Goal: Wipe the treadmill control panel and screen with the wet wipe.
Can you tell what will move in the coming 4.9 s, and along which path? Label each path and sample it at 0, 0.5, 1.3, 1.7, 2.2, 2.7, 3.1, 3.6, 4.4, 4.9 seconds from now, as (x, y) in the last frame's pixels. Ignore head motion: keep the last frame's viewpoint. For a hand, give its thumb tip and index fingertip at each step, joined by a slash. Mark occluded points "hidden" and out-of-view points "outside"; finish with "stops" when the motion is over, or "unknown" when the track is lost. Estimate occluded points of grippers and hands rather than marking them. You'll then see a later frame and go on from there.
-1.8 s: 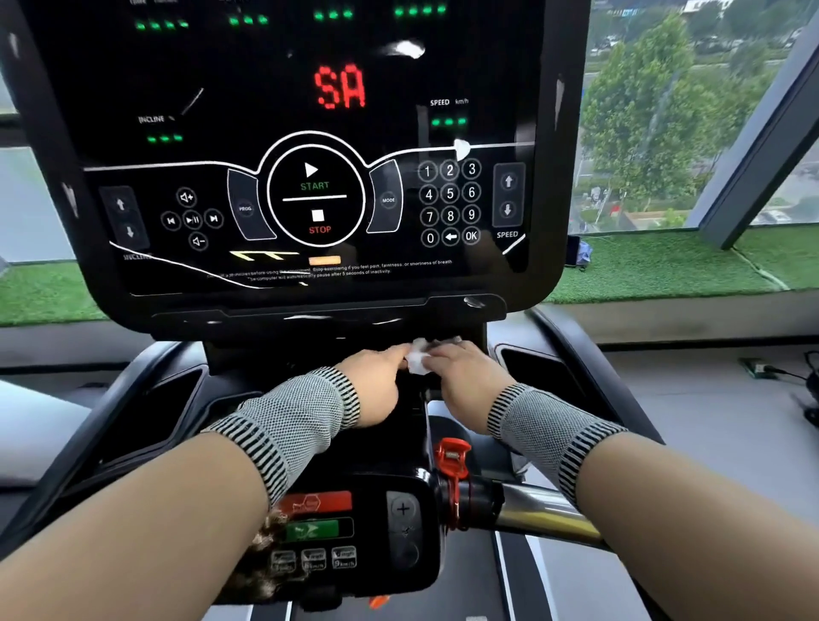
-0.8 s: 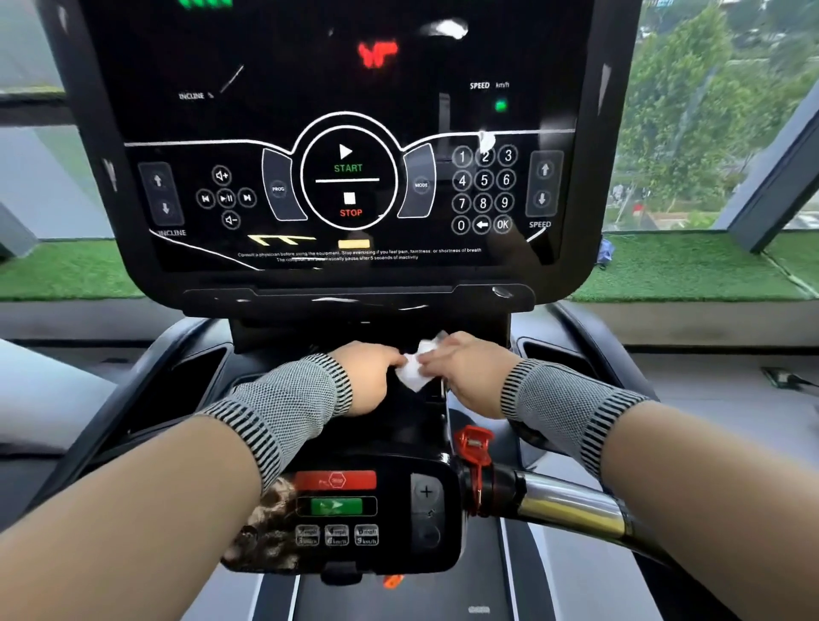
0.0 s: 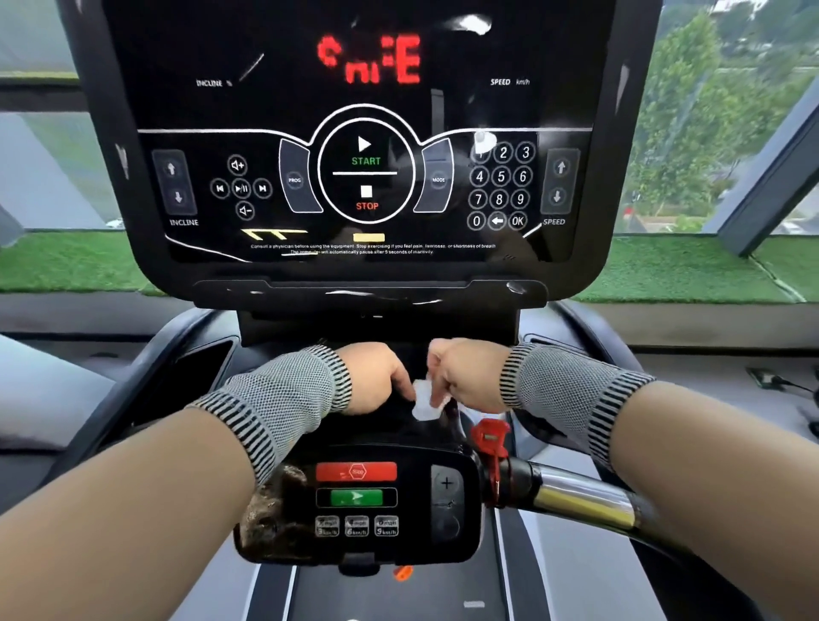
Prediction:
white wet wipe: (426, 401) (413, 345) (336, 349) (329, 393) (406, 364) (336, 355) (274, 344) (233, 345) (262, 349) (332, 347)
left hand: (379, 374)/(414, 390) (378, 373)/(414, 349) (312, 380)/(340, 355) (303, 403)/(333, 393) (390, 390)/(408, 384) (311, 372)/(333, 352) (258, 383)/(291, 350) (225, 392)/(246, 348) (243, 389)/(272, 355) (308, 378)/(330, 354)
right hand: (448, 388)/(429, 398) (427, 387)/(399, 365) (355, 375)/(341, 353) (348, 391)/(329, 400) (426, 384)/(427, 383) (358, 368)/(357, 365) (291, 391)/(284, 357) (235, 386)/(233, 353) (286, 375)/(288, 365) (341, 383)/(339, 362)

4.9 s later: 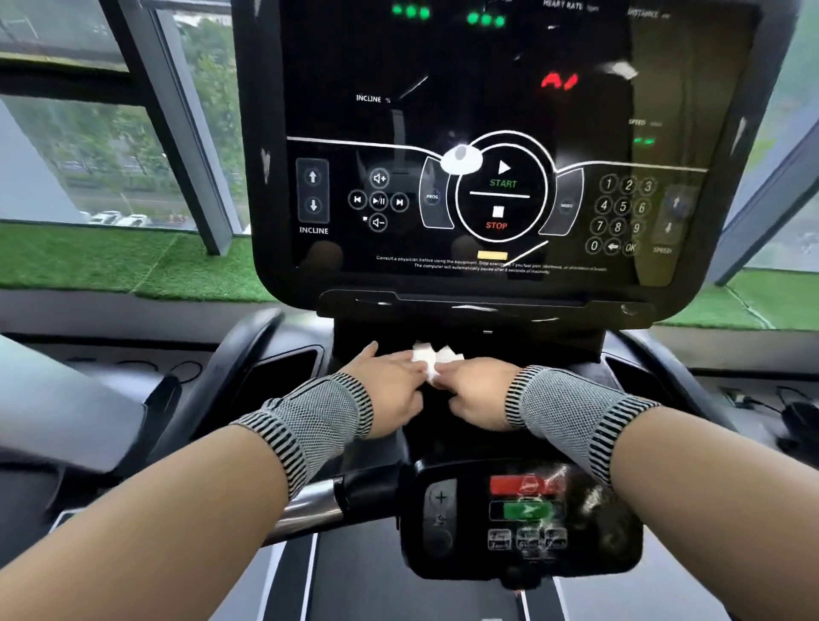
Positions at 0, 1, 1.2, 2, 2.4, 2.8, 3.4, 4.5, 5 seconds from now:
white wet wipe: (434, 360) (583, 353) (666, 327) (676, 317) (709, 356) (693, 334) (678, 333) (687, 346) (656, 300)
left hand: (420, 390)/(429, 367) (576, 345)/(587, 330) (621, 313)/(635, 279) (649, 286)/(651, 297) (669, 285)/(652, 263) (696, 309)/(686, 311) (690, 302)/(693, 308) (694, 322)/(697, 324) (598, 302)/(606, 286)
right hand: (447, 396)/(433, 375) (594, 362)/(575, 340) (663, 327)/(665, 324) (705, 307)/(710, 300) (707, 310)/(709, 322) (718, 306)/(719, 314) (696, 313)/(708, 319) (688, 329)/(676, 320) (663, 296)/(653, 305)

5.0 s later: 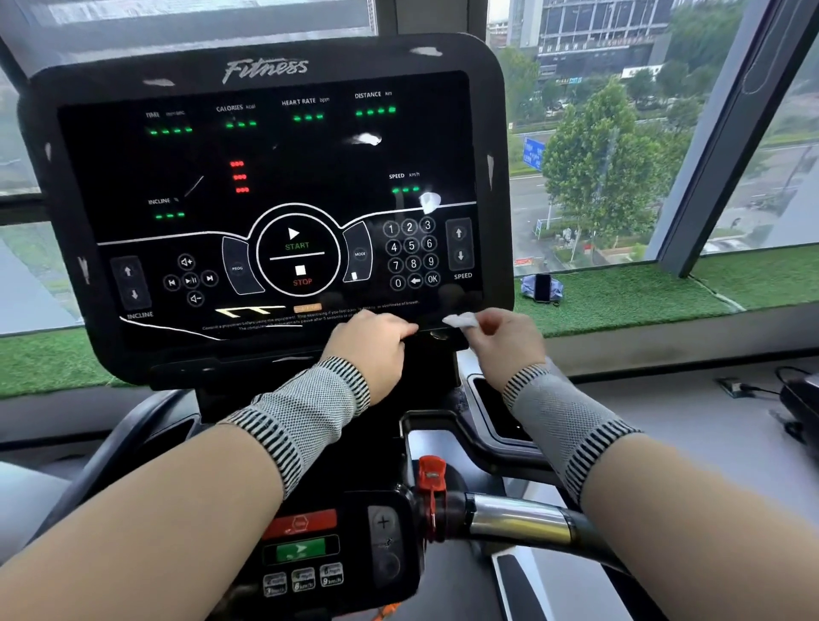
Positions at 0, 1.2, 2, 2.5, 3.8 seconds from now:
white wet wipe: (462, 321) (447, 325) (467, 345) (464, 350) (410, 331)
left hand: (399, 334)/(418, 317) (390, 338)/(424, 316) (387, 340)/(422, 318) (388, 341)/(422, 318) (358, 350)/(391, 327)
right hand: (466, 317)/(463, 327) (454, 324)/(453, 322) (469, 329)/(466, 340) (472, 332)/(470, 349) (409, 327)/(410, 326)

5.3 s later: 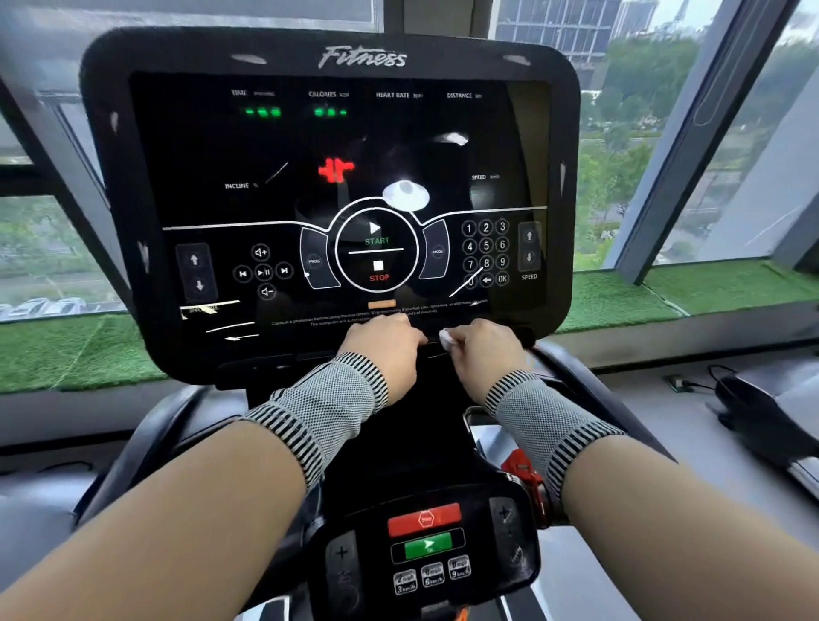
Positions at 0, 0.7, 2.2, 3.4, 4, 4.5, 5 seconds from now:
white wet wipe: (447, 338) (465, 341) (444, 349) (394, 354) (392, 355) (362, 360) (379, 359)
left hand: (407, 350)/(429, 330) (399, 356)/(422, 332) (370, 361)/(401, 335) (341, 365)/(370, 338) (317, 368)/(337, 339) (307, 376)/(337, 342) (309, 376)/(338, 340)
right hand: (450, 332)/(447, 341) (467, 332)/(463, 344) (445, 338)/(440, 339) (392, 343)/(393, 347) (388, 340)/(391, 347) (357, 348)/(361, 352) (372, 346)/(378, 350)

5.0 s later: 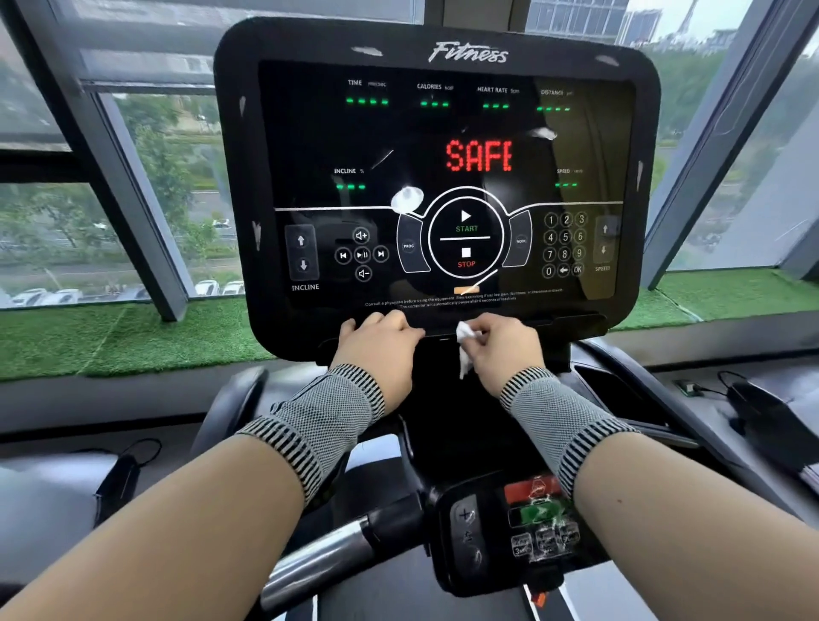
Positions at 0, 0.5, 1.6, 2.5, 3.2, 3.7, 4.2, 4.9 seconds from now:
white wet wipe: (465, 342) (433, 334) (405, 337) (387, 345) (314, 339) (320, 370) (384, 346) (338, 348)
left hand: (404, 356)/(426, 323) (379, 361)/(395, 309) (350, 374)/(368, 313) (289, 371)/(302, 332) (291, 367)/(302, 335) (311, 366)/(308, 367) (276, 364)/(296, 337) (287, 365)/(319, 334)
right hand: (459, 329)/(461, 334) (431, 324)/(435, 335) (407, 338)/(407, 343) (393, 336)/(398, 337) (319, 341)/(316, 339) (333, 349)/(339, 350) (392, 323)/(395, 319) (347, 351)/(342, 351)

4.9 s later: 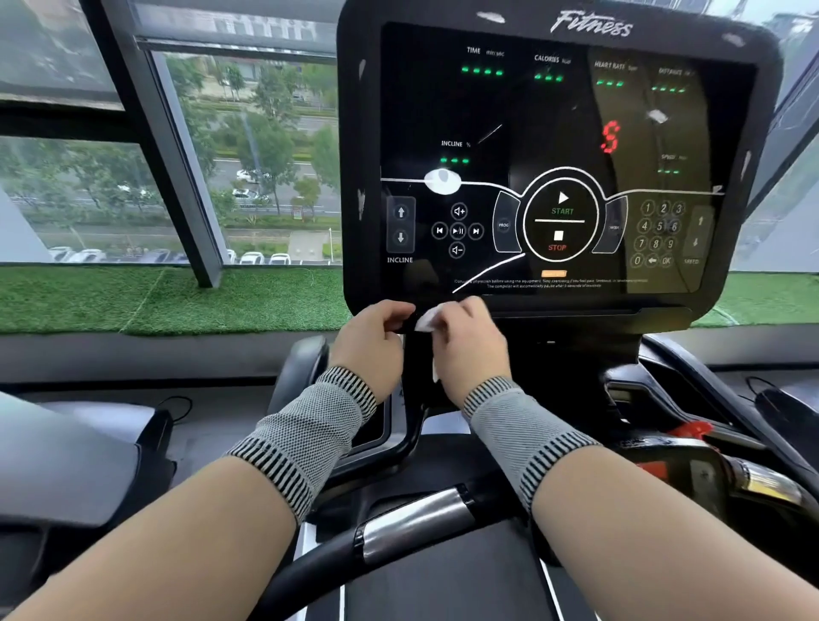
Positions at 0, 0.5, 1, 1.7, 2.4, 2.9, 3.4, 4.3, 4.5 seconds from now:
white wet wipe: (429, 323) (414, 309) (360, 318) (348, 298) (411, 295) (418, 284) (450, 286) (470, 286) (498, 289)
left hand: (381, 335)/(409, 307) (376, 331)/(400, 305) (328, 320)/(345, 302) (320, 311)/(334, 284) (347, 345)/(360, 296) (368, 358)/(379, 311) (398, 349)/(407, 302) (436, 348)/(437, 309) (435, 349)/(436, 307)
right hand: (438, 326)/(432, 325) (428, 312)/(420, 303) (386, 317)/(367, 308) (379, 315)/(365, 308) (404, 339)/(414, 325) (400, 300)/(408, 311) (446, 308)/(448, 315) (460, 311)/(460, 326) (497, 312)/(492, 322)

